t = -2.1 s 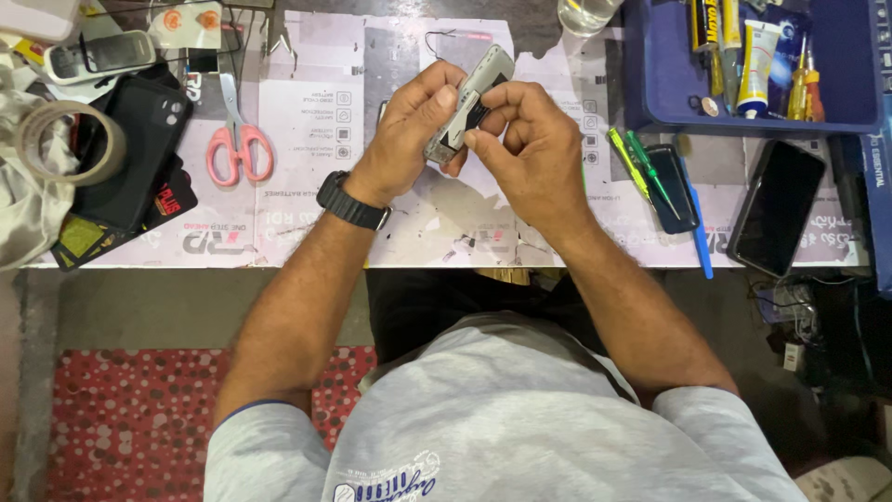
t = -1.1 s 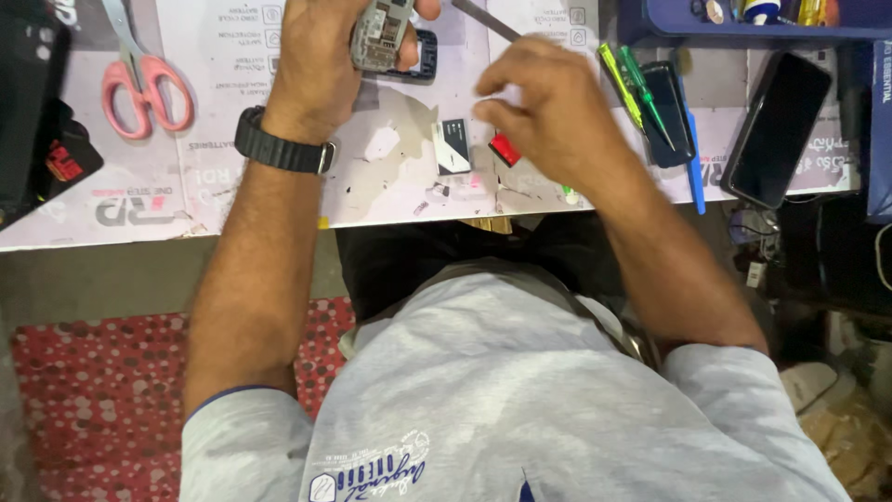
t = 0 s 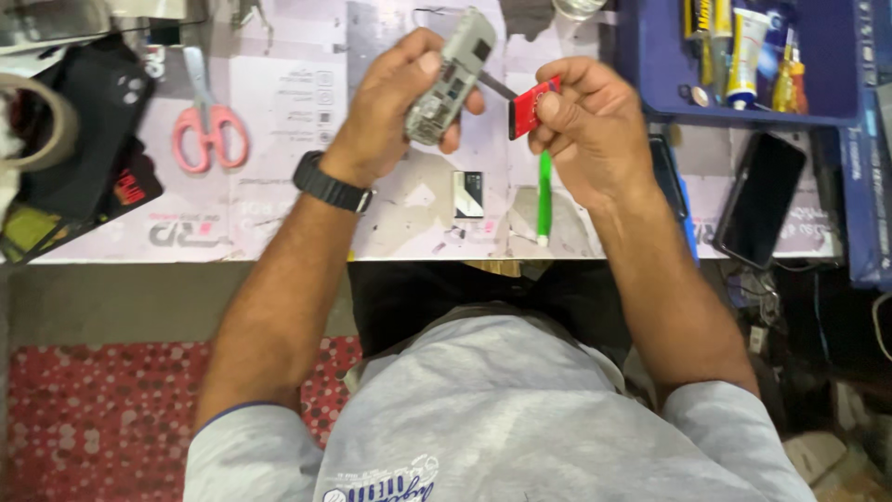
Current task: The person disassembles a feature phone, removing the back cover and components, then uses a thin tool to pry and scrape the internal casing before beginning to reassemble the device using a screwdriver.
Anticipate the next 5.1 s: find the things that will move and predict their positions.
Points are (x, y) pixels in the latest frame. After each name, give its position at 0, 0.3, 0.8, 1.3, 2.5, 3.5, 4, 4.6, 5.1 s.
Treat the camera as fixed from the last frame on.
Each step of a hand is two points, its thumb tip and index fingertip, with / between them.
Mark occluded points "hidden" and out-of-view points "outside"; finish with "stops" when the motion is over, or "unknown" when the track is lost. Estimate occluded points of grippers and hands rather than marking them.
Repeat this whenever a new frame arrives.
grey feature phone body: (452, 77) (450, 75) (448, 72) (445, 69) (444, 67) (467, 57) (475, 64) stops
red battery: (534, 107) (465, 98) (445, 94) (440, 91) (439, 86) hidden hidden hidden hidden
left hand: (434, 55)/(458, 66) (426, 51)/(458, 70) (421, 50)/(455, 68) (414, 49)/(448, 61) (410, 47)/(440, 65) (457, 71)/(446, 35) (466, 78)/(455, 42) (464, 103)/(467, 46) (466, 103)/(468, 66)
right hand: (548, 98)/(545, 74) (469, 101)/(499, 74) (453, 94)/(470, 69) (456, 79)/(462, 59) (445, 80)/(456, 58) (489, 87)/(477, 83) (496, 95)/(485, 86) (504, 93)/(501, 90) (501, 97)/(499, 93)

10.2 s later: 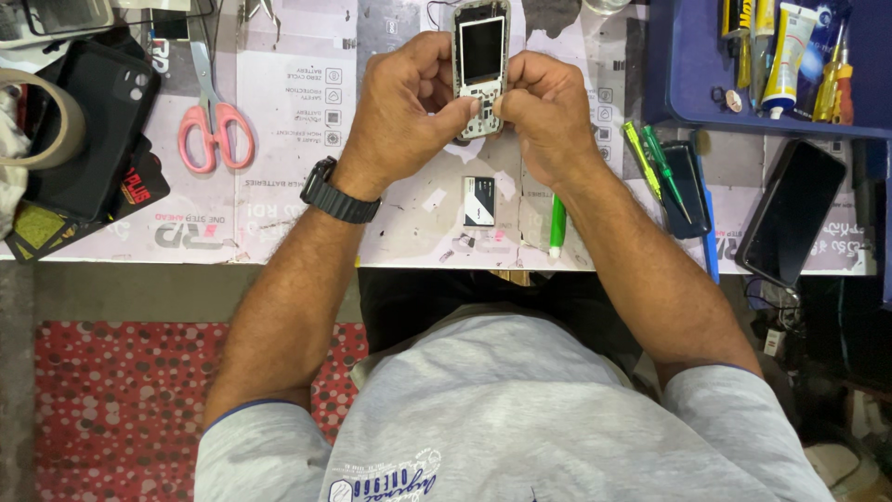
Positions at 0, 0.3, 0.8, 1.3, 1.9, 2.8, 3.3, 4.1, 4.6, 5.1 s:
grey feature phone body: (481, 70) (483, 74) (482, 73) (483, 75) (477, 64) (481, 55) (461, 46) (467, 65) (467, 70) (418, 29)
red battery: hidden hidden hidden hidden hidden hidden hidden (453, 89) (451, 96) (493, 101)
left hand: (476, 99)/(474, 61) (476, 104)/(476, 58) (477, 104)/(476, 62) (478, 105)/(479, 59) (480, 99)/(478, 60) (462, 74)/(447, 32) (475, 79)/(451, 49) (440, 62)/(458, 72) (443, 68)/(453, 83) (426, 42)/(400, 37)
right hand: (500, 102)/(496, 98) (501, 105)/(499, 100) (501, 102)/(500, 100) (500, 104)/(500, 102) (498, 95)/(501, 99) (482, 97)/(483, 89) (474, 95)/(468, 63) (469, 117)/(480, 69) (469, 126)/(484, 88) (486, 76)/(492, 66)

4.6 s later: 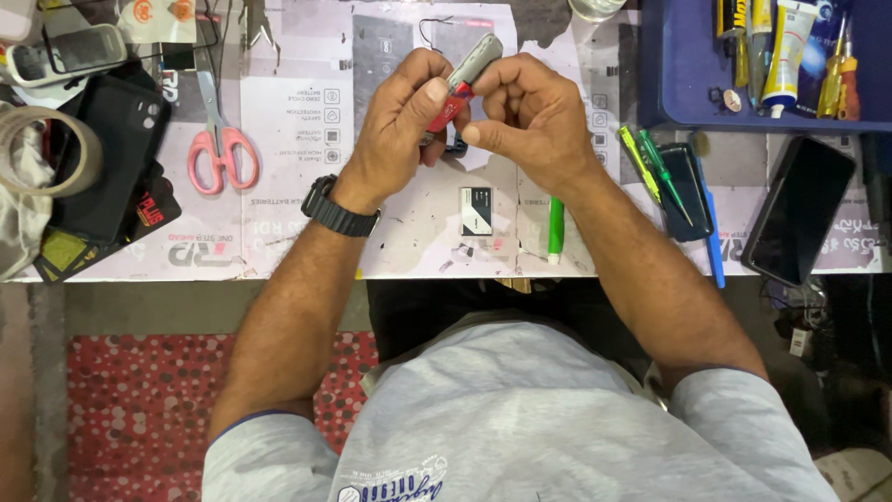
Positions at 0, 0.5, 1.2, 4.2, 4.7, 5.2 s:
grey feature phone body: (463, 81) (414, 44) (368, 47) hidden hidden hidden
red battery: (449, 107) (491, 110) (566, 146) stops
left hand: (437, 81)/(451, 94) (421, 57)/(398, 53) (374, 68)/(332, 44) unknown
right hand: (467, 135)/(482, 97) (482, 86)/(488, 75) (534, 88)/(553, 80) (526, 258)/(535, 246) (541, 256)/(551, 242) (540, 247)/(550, 237)

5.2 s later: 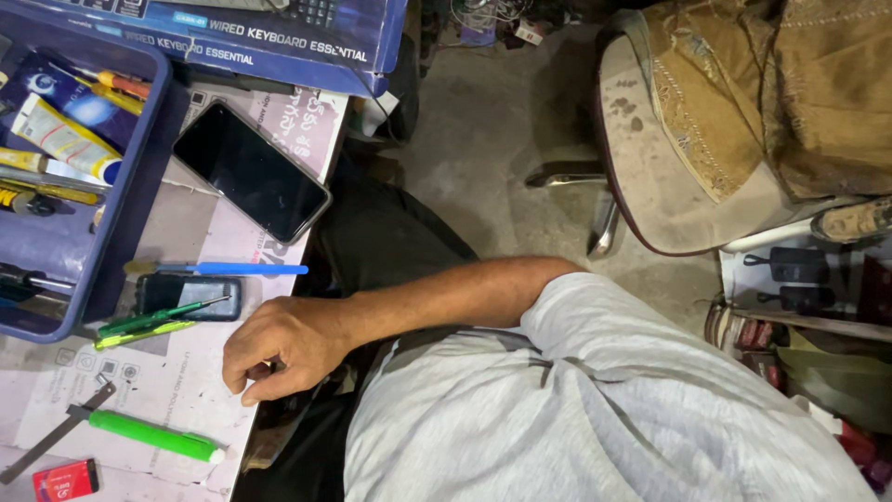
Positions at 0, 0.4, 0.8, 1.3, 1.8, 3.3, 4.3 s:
black and white battery: (143, 416) (143, 416) (143, 416) (143, 416) (143, 416) (166, 353) (175, 157)
red battery: (65, 481) (65, 481) (65, 481) (65, 481) outside (112, 278) (112, 278)
left hand: (55, 358)/(33, 374) outside unknown
right hand: (249, 403)/(241, 392) (294, 339)/(298, 326) (280, 363)/(275, 357) (47, 478)/outside (18, 420)/outside (186, 419)/(96, 415) (214, 192)/(156, 154)

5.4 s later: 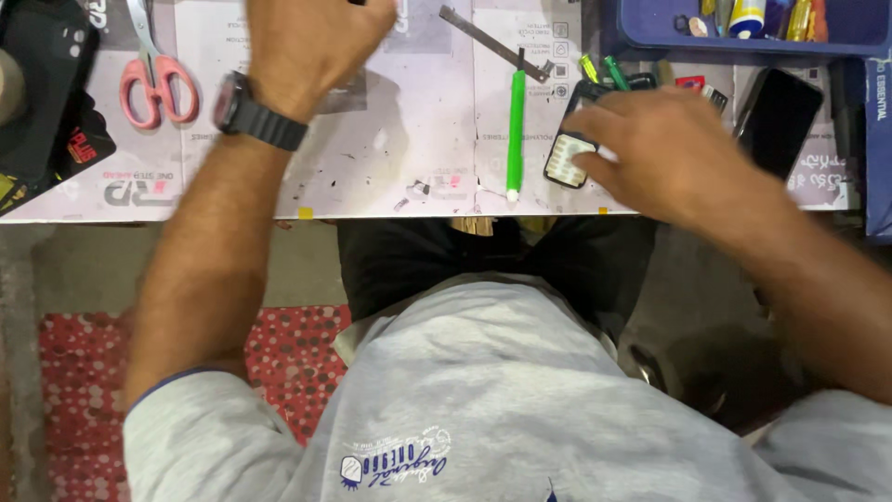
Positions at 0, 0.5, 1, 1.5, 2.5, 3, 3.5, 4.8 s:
grey feature phone body: hidden (405, 41) (373, 19) (377, 14) (398, 14) (393, 1) outside (435, 17)
green screwdriver: (516, 128) (523, 132) (472, 138) (522, 104) (494, 131) (478, 134) stops
thin flat metal blade: (492, 43) (492, 43) (492, 43) (492, 43) (492, 43) (482, 40) (478, 58) outside
right hand: (577, 162)/(575, 126) (513, 117)/(506, 97) (475, 187)/(476, 86) (487, 98)/(481, 72) (491, 129)/(470, 108) (501, 65)/(488, 34) (497, 75)/(501, 60) outside

